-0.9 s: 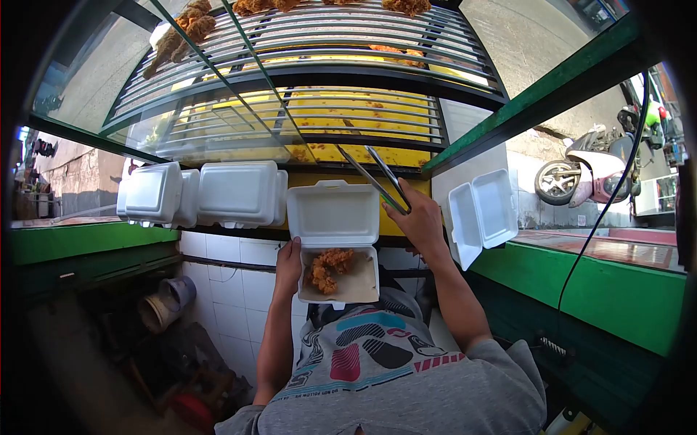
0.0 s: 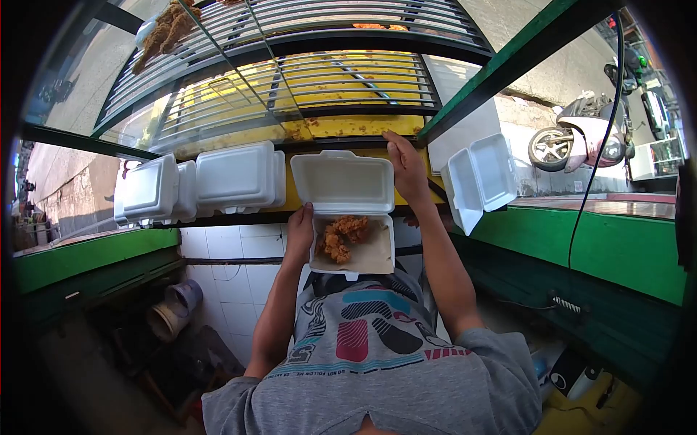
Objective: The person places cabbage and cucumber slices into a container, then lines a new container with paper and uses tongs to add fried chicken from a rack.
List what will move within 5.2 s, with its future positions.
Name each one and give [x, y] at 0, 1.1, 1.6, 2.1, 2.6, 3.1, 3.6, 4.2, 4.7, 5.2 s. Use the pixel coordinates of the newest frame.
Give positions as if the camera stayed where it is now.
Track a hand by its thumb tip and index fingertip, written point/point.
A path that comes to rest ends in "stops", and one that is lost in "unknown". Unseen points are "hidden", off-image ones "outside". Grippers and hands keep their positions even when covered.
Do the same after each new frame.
white foam clamshell box with paper liner and fried chicken: [348, 214] [336, 210] [337, 208] [338, 206] [341, 207] [359, 198] [357, 196] [359, 195] [360, 196] [303, 235]
sliding glass door panel: [194, 71] [211, 75] [338, 67] stops
empty open white foam clamshell box: [478, 182] [478, 182] [478, 182] [478, 182] [478, 182] [478, 182] [478, 182] [468, 152] stops
left hand: [308, 203]/[319, 210] [297, 207]/[306, 216] [297, 206]/[308, 210] [297, 204]/[307, 209] [300, 202]/[310, 208] [317, 197]/[330, 197] [319, 207]/[337, 204] [321, 205]/[336, 204] [319, 207]/[338, 207] [258, 253]/[285, 244]
right hand: [389, 143]/[389, 131] [311, 109]/[310, 98] [427, 107]/[441, 96] [374, 85]/[393, 84] [415, 94]/[429, 105] [405, 206]/[400, 195] [420, 205]/[413, 193] [476, 199]/[471, 191] [442, 207]/[444, 191] [364, 247]/[358, 235]

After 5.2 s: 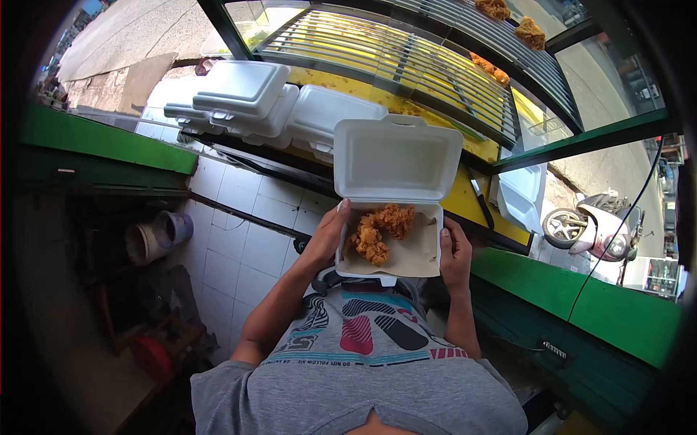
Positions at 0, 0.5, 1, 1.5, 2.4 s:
white foam clamshell box with paper liner and fried chicken: [392, 201] [237, 199] [163, 155] [159, 97] [184, 77]
left hand: [344, 199]/[362, 205] [197, 209]/[226, 209] [135, 166]/[156, 164] [139, 108]/[154, 109] [160, 81]/[169, 83]
right hand: [444, 231]/[438, 220] [285, 217]/[284, 203] [191, 160]/[194, 150] [172, 118]/[181, 109] [209, 58]/[213, 55]

